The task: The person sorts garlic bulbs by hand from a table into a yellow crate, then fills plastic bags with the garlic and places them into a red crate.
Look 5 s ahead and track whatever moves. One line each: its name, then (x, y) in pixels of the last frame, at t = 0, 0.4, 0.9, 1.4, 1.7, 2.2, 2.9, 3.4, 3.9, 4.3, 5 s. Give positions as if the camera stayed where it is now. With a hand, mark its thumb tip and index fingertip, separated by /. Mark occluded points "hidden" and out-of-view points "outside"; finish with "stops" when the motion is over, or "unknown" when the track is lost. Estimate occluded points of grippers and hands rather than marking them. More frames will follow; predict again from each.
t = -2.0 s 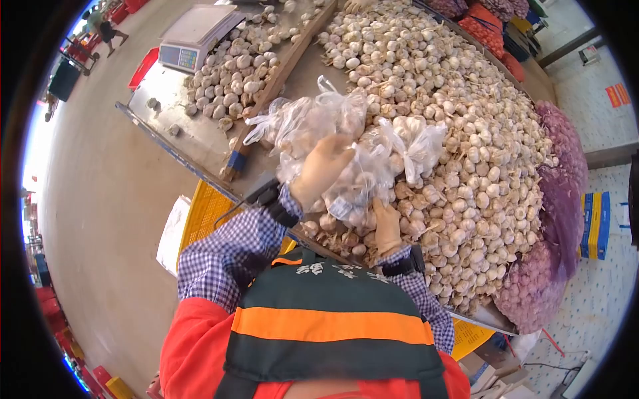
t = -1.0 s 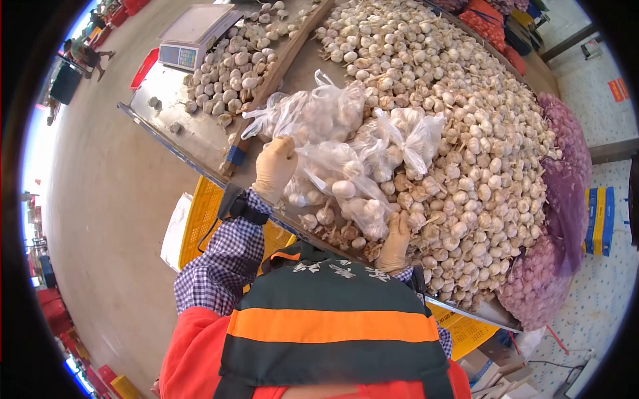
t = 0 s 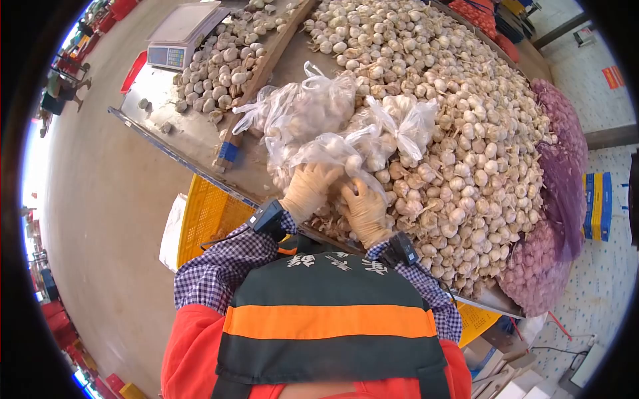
clear plastic garlic bag: (334, 163) (329, 163) (330, 157) (330, 157) (330, 157) (343, 170) (347, 176) (346, 172) (333, 170) (335, 181) (277, 169)
handful of garlic bulbs: hidden hidden (379, 193) (333, 197) (244, 112) hidden hidden hidden hidden hidden hidden
handful of garlic bulbs: hidden hidden hidden hidden hidden hidden hidden (345, 200) hidden hidden (297, 167)
left hand: (326, 191)/(338, 169) (322, 200)/(337, 178) (333, 202)/(334, 191) (316, 165)/(355, 181) (230, 98)/(252, 94) (357, 209)/(360, 200) (367, 226)/(373, 215) (344, 206)/(354, 200) (334, 185)/(333, 181) (330, 189)/(335, 181) (288, 154)/(312, 151)
right hand: (344, 208)/(344, 187) (344, 204)/(343, 184) (386, 196)/(378, 176) (333, 200)/(340, 164) (373, 191)/(377, 174) (391, 191)/(386, 181) (380, 237)/(379, 229) (376, 216)/(376, 205) (359, 202)/(363, 183) (365, 204)/(371, 181) (312, 169)/(320, 141)

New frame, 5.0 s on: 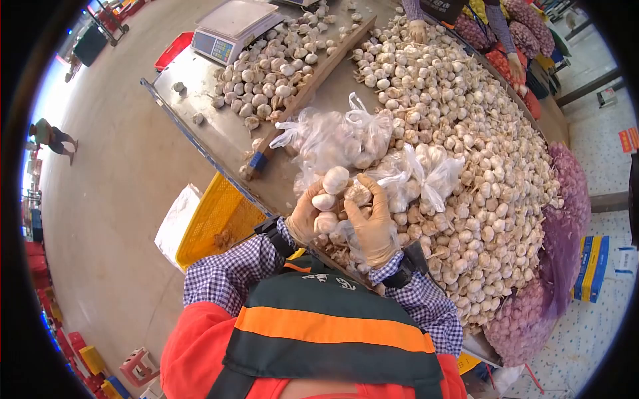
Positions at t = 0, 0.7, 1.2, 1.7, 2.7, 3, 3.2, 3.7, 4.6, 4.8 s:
clear plastic garlic bag: (344, 229) (344, 229) (372, 216) (371, 224) (366, 224) (364, 229) (357, 228) (354, 232) (367, 241) (365, 236)
handful of garlic bulbs: (332, 198) (291, 134) hidden hidden hidden hidden hidden hidden hidden hidden
handful of garlic bulbs: hidden hidden hidden hidden hidden hidden hidden (349, 213) (272, 92) hidden
left hand: (325, 183)/(347, 185) (290, 132)/(298, 125) (363, 219)/(367, 217) (355, 228)/(356, 217) (348, 158)/(359, 161) (356, 215)/(356, 202) (347, 203)/(349, 185) (356, 230)/(361, 197) (247, 97)/(262, 87) (314, 89)/(314, 86)
right hand: (348, 203)/(359, 179) (366, 176)/(372, 161) (379, 237)/(382, 226) (372, 210)/(380, 204) (370, 191)/(373, 177) (380, 186)/(379, 186) (374, 189)/(371, 191) (373, 193)/(364, 188) (384, 213)/(384, 205) (376, 207)/(377, 207)

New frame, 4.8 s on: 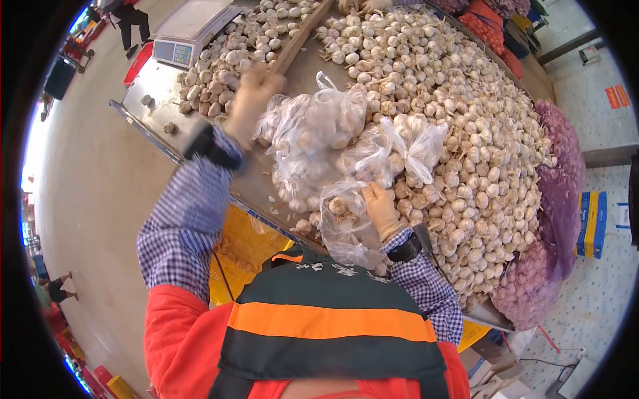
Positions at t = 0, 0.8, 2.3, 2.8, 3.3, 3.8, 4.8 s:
clear plastic garlic bag: (349, 221) (352, 237) hidden hidden hidden hidden hidden
clear plastic garlic bag: (304, 177) (304, 177) (334, 203) (346, 193) (351, 204) (342, 214) (333, 202)
garlic bulb: (338, 205) (233, 76) hidden hidden hidden hidden hidden
left hand: (274, 75)/(275, 73) (239, 75)/(248, 69) (332, 183)/(325, 169) (356, 200)/(344, 189) (280, 156)/(280, 153) (326, 199)/(333, 188) (305, 205)/(305, 198)
right hand: (360, 187)/(362, 187) (367, 229)/(371, 211) (350, 181)/(359, 176) (359, 171)/(359, 171) (403, 191)/(391, 196) (354, 205)/(351, 191) (339, 220)/(342, 217)

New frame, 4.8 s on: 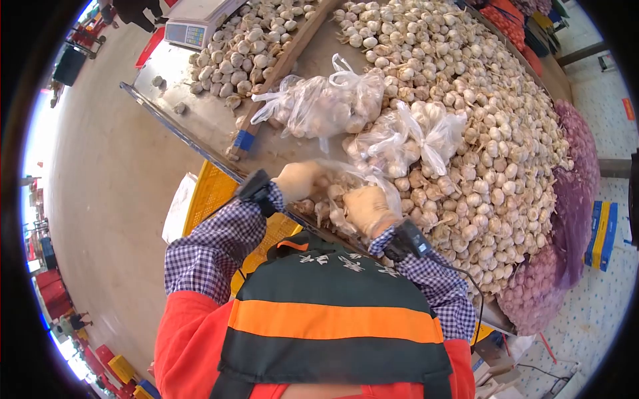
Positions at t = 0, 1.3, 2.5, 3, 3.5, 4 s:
clear plastic garlic bag: (344, 188) (345, 193) (363, 201) (364, 207) (355, 193) (347, 185)
handful of garlic bulbs: (321, 184) (235, 54) hidden hidden hidden hidden
handful of garlic bulbs: hidden hidden hidden (390, 222) (363, 214) (354, 198)
left hand: (315, 189)/(316, 182) (249, 56)/(254, 57) (366, 211)/(369, 198) (354, 197)/(360, 190) (345, 228)/(361, 217) (334, 228)/(340, 217)
right hand: (350, 207)/(354, 203) (367, 202)/(372, 203) (387, 225)/(390, 220) (391, 223)/(395, 212) (367, 209)/(366, 207) (364, 222)/(371, 204)

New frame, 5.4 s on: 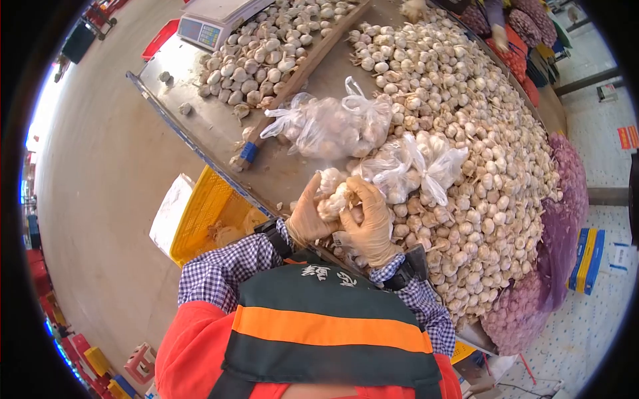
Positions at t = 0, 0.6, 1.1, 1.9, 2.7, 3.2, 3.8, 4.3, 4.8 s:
clear plastic garlic bag: (344, 244) (344, 244) (344, 244) (354, 215) (356, 217) (359, 225) (359, 225) (355, 216) (356, 217)
handful of garlic bulbs: (335, 196) (344, 195) (326, 165) hidden hidden hidden hidden hidden hidden
handful of garlic bulbs: hidden hidden hidden hidden hidden (332, 199) (277, 120) hidden hidden
left hand: (314, 172)/(349, 182) (314, 166)/(355, 179) (293, 147)/(333, 149) (334, 215)/(338, 208) (341, 246)/(348, 233) (327, 186)/(357, 183) (301, 133)/(284, 106) (362, 225)/(364, 222) (360, 224)/(364, 201)
right hand: (346, 209)/(352, 181) (379, 184)/(370, 176) (376, 182)/(374, 171) (377, 234)/(379, 216) (367, 234)/(365, 228) (400, 218)/(399, 203) (370, 199)/(375, 186) (381, 205)/(381, 201) (388, 201)/(372, 198)

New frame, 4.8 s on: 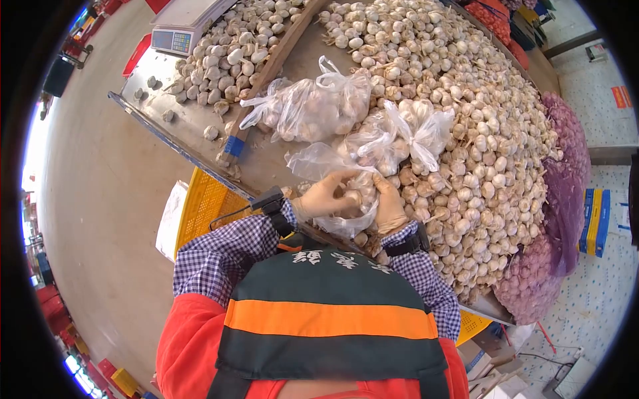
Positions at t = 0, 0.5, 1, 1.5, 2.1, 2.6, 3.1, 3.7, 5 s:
clear plastic garlic bag: (337, 192) (351, 192) (319, 196) (292, 188) hidden hidden hidden hidden hidden
clear plastic garlic bag: (308, 112) (308, 112) (308, 112) (308, 112) (306, 118) (321, 168) (325, 182) (308, 177) (299, 166)
garlic bulb: (351, 198) (316, 173) (247, 102) hidden hidden hidden hidden hidden hidden
left hand: (350, 201)/(352, 177) (311, 154)/(339, 152) (238, 86)/(260, 81) (296, 181)/(307, 152) (321, 163)/(308, 125) (302, 146)/(304, 142) (287, 154)/(286, 143) (276, 155)/(275, 155) (290, 198)/(296, 180)
right hand: (377, 173)/(361, 173) (385, 168)/(376, 166) (349, 199)/(350, 194) (322, 144)/(318, 137) (329, 124)/(331, 126) (328, 155)/(328, 154) (386, 173)/(375, 176) (334, 214)/(332, 211) (315, 197)/(314, 191)

